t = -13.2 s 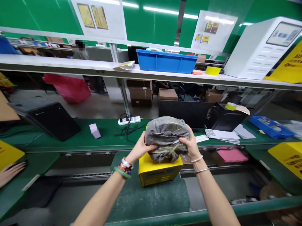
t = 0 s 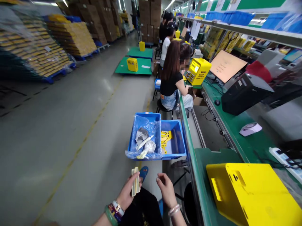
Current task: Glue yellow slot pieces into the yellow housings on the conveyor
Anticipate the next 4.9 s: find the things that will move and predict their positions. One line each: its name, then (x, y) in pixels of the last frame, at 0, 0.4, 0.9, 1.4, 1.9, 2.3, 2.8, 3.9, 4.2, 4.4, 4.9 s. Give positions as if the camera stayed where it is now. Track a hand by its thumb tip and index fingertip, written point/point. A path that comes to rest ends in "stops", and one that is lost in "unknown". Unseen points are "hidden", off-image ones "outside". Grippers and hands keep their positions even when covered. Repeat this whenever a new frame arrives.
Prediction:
stack of yellow slot pieces: (135, 181) (116, 160) (125, 150) (128, 139) (130, 141) (125, 140) (123, 137) (88, 120) (84, 123) (83, 125) (78, 130)
large white glue tube: (143, 153) (145, 152) (148, 149) (147, 144) (151, 145) (148, 147) (149, 149) (108, 121) (104, 125) (103, 127) (98, 132)
left hand: (140, 173)/(139, 176) (122, 155)/(120, 157) (132, 146)/(130, 148) (133, 139)/(133, 140) (134, 142)/(134, 142) (125, 141)/(129, 142) (123, 134)/(128, 137) (87, 112)/(91, 117) unknown
right hand: (156, 178)/(158, 176) (139, 152)/(137, 155) (142, 150)/(143, 153) (144, 148)/(144, 149) (147, 149)/(147, 147) (149, 158)/(155, 146) (149, 158)/(159, 147) (135, 145)/(137, 145) (134, 134)/(136, 135) (134, 132)/(135, 133) (135, 130)/(134, 134)

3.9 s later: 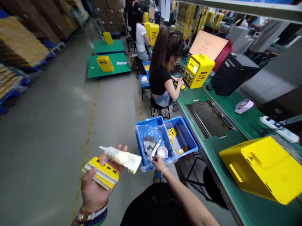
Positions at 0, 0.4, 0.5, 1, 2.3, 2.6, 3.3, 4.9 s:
stack of yellow slot pieces: (101, 173) (98, 179) (96, 181) (91, 188) (171, 204) (169, 204) (162, 205) (133, 177)
large white glue tube: (123, 158) (119, 162) (117, 164) (112, 169) (199, 196) (187, 194) (199, 191) hidden
right hand: (150, 159)/(151, 158) (144, 148)/(145, 147) (143, 146)/(144, 145) (143, 144)/(144, 148) (204, 201)/(196, 195) (202, 201)/(191, 200) (202, 197)/(198, 192) unknown

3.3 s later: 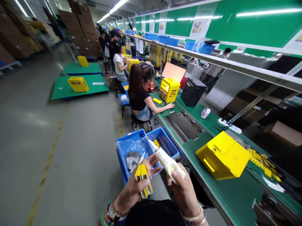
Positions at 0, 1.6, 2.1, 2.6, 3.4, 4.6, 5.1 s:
stack of yellow slot pieces: (143, 181) (119, 167) (114, 169) (116, 170) (129, 158) (125, 159) (121, 161)
large white glue tube: (168, 163) hidden hidden (150, 194) (160, 168) (159, 171) hidden
left hand: (150, 181)/(150, 177) (117, 155)/(121, 152) (111, 162)/(116, 155) (113, 163)/(117, 156) (129, 147)/(129, 147) (123, 150)/(125, 147) (116, 154)/(122, 149)

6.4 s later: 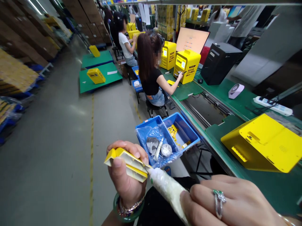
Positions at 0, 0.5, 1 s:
stack of yellow slot pieces: (127, 164) (132, 162) (139, 162)
left hand: (114, 160)/(128, 148) (121, 157)/(132, 146) (136, 154)/(142, 147)

